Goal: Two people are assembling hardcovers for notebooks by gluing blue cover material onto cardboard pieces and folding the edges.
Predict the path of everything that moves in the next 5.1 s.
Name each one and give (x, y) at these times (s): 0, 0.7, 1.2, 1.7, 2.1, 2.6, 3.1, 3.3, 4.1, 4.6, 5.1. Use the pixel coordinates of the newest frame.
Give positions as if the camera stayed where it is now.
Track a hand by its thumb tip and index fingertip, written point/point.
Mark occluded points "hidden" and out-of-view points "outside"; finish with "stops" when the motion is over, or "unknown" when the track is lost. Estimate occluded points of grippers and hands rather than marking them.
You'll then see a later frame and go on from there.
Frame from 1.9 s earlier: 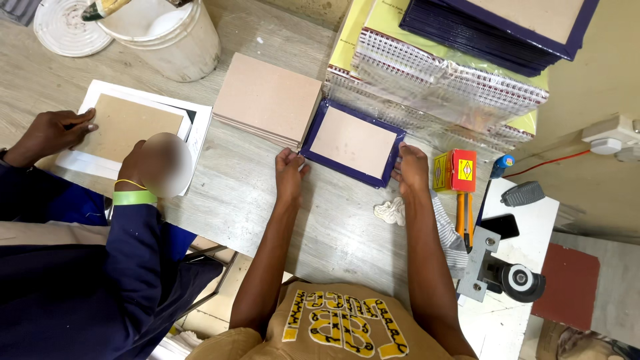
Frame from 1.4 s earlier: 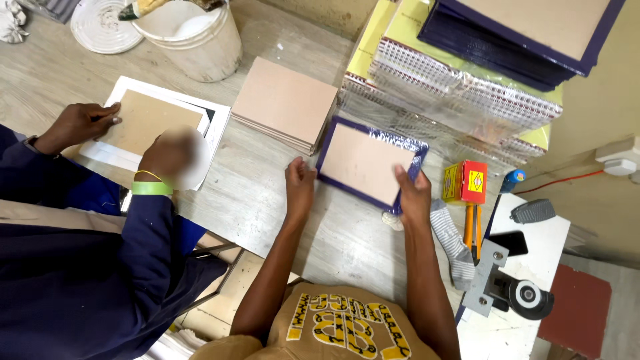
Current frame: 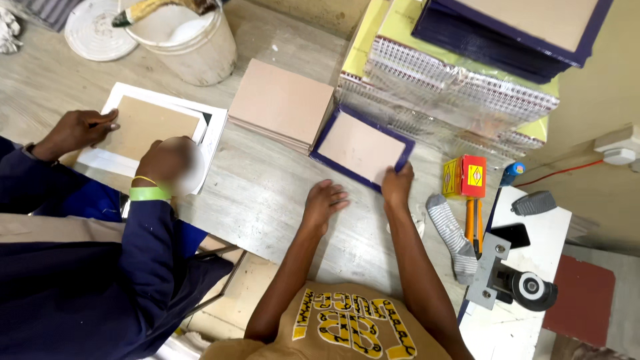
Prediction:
stack of blue-edged cardboard covers: (362, 148) (359, 140) (360, 142) (357, 142) (357, 141) (359, 139) (357, 141) (358, 142) (360, 146) (367, 164) (362, 182)
small crumpled white cloth: (417, 225) (417, 225) (417, 225) (400, 173) (384, 157) (387, 183) (429, 233) (423, 235) (433, 238) stops
left hand: (332, 186)/(327, 179) (359, 172)/(355, 185) (384, 198)/(378, 161) (370, 185)/(377, 161) (371, 181)/(377, 162) (374, 184)/(378, 161) (404, 193)/(398, 161) (408, 197)/(395, 158) (321, 164)/(309, 154) (315, 168)/(304, 155) (324, 177)/(317, 152)
right hand: (389, 166)/(399, 160) (383, 181)/(389, 192) (385, 171)/(392, 186) (392, 182)/(399, 182) (385, 169)/(386, 170) (384, 190)/(385, 190) (422, 240)/(428, 229) (422, 236)/(432, 225) (401, 148)/(397, 160) (387, 171)/(387, 178) (380, 195)/(413, 172)

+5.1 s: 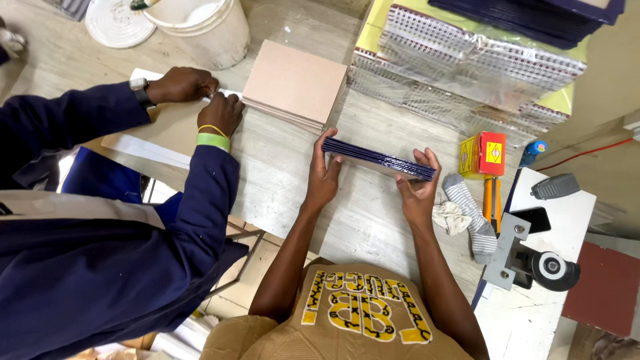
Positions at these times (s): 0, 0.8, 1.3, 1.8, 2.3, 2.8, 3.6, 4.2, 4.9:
left hand: (341, 156)/(333, 130) (338, 154)/(327, 132) (338, 151)/(323, 126) (332, 141)/(326, 128) (334, 144)/(330, 121) (333, 147)/(331, 121) (329, 141)/(332, 125) (321, 130)/(330, 117) (345, 134)/(339, 132)
right hand: (396, 174)/(430, 151) (397, 179)/(428, 154) (412, 171)/(429, 152) (410, 174)/(430, 154) (411, 174)/(430, 155) (412, 172)/(424, 155) (413, 171)/(423, 156) (413, 171)/(422, 156) (412, 172)/(420, 162)

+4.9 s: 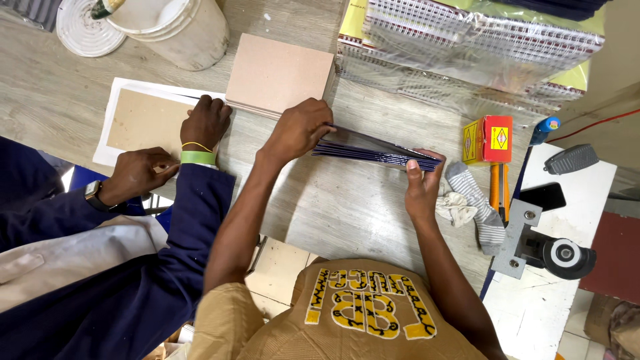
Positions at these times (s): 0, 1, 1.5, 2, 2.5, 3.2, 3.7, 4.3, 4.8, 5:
stack of blue-edged cardboard covers: (377, 150) (379, 148) (383, 153) (375, 118) (369, 114) stops
cardboard on blue cover sheet with white flaps: (150, 124) (150, 124) (150, 124) (150, 124) (150, 124) (150, 124) (150, 124) (150, 124) (150, 124) (278, 229)
left hand: (336, 127)/(330, 126) (336, 143)/(341, 132) (347, 110)/(342, 111) (397, 147)/(369, 110) (400, 160)/(370, 108) (392, 163)/(370, 106) (395, 163)/(371, 108) (398, 163)/(379, 115) (337, 269)/(336, 269) (277, 249)/(274, 247)
right hand: (411, 162)/(420, 150) (415, 156)/(423, 148) (411, 144)/(422, 143) (401, 114)/(422, 109) (452, 90)/(432, 109) (394, 106)/(392, 131) (430, 142)/(422, 137) (438, 176)/(434, 168) (393, 216)/(388, 214) (371, 211)/(364, 210)

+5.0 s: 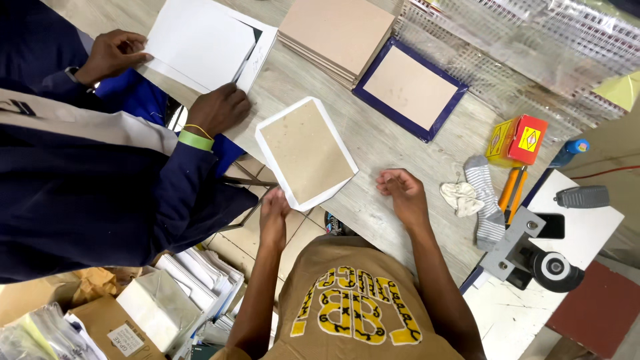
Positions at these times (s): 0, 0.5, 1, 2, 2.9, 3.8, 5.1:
small crumpled white cloth: (461, 198) (461, 198) (461, 198) (461, 198) (456, 192) (425, 166) (339, 151)
cardboard on blue cover sheet with white flaps: (305, 153) (344, 190) (372, 202) (388, 178) (386, 175) (373, 182) (322, 158)
left hand: (287, 189)/(283, 189) (310, 171)/(321, 158) (341, 163)/(351, 153) (368, 175)/(356, 151) (401, 184)/(397, 164) (399, 184)/(388, 159) (372, 182)/(366, 176)
right hand: (388, 176)/(382, 174) (352, 178)/(332, 138) (391, 183)/(392, 170) (411, 183)/(417, 166) (454, 197)/(457, 186) (428, 169)/(428, 170) (341, 155)/(343, 156)

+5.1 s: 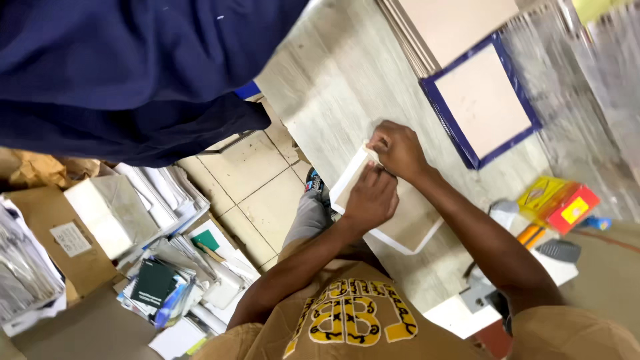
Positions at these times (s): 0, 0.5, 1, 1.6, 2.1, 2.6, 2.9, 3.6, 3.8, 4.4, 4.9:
small crumpled white cloth: (373, 148) (450, 243) (451, 276) (453, 279) (453, 279) (453, 279) (453, 279) (453, 279) (457, 271) (467, 246) (434, 183)
cardboard on blue cover sheet with white flaps: (392, 203) (396, 202) (389, 204) (430, 210) (397, 209) (398, 199) (403, 200) (402, 202) (401, 202) stops
left hand: (394, 194)/(390, 184) (402, 196)/(400, 170) (407, 219)/(423, 176) (435, 211)/(392, 156) (381, 175)/(389, 165) (393, 166)/(388, 147) (410, 196)/(411, 167) (423, 201)/(434, 183) (424, 202)/(433, 185) (422, 216)/(425, 180) (419, 201)/(409, 176)
right hand: (372, 152)/(375, 154) (457, 241)/(458, 243) (456, 277)/(459, 272) (454, 229)/(458, 223) (428, 206)/(424, 184) (433, 194)/(443, 181) (432, 200)/(444, 187) (451, 212)/(465, 195) (433, 217)/(459, 199) (455, 241)/(461, 236) (431, 181)/(429, 179)

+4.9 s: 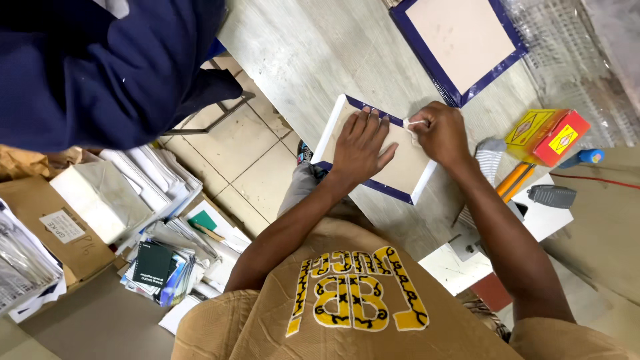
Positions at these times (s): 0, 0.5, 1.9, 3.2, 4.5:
small crumpled white cloth: (413, 125) (370, 100) (354, 99) (437, 225) hidden
cardboard on blue cover sheet with white flaps: (376, 150) (380, 149) (376, 147) (382, 150) (471, 225)
left hand: (399, 146)/(387, 120) (382, 133)/(380, 123) (370, 134)/(374, 127) (394, 154)/(398, 111) (470, 161)/(475, 157)
right hand: (411, 125)/(409, 123) (372, 103)/(372, 99) (355, 102)/(362, 100) (439, 229)/(438, 210) (471, 173)/(464, 162)

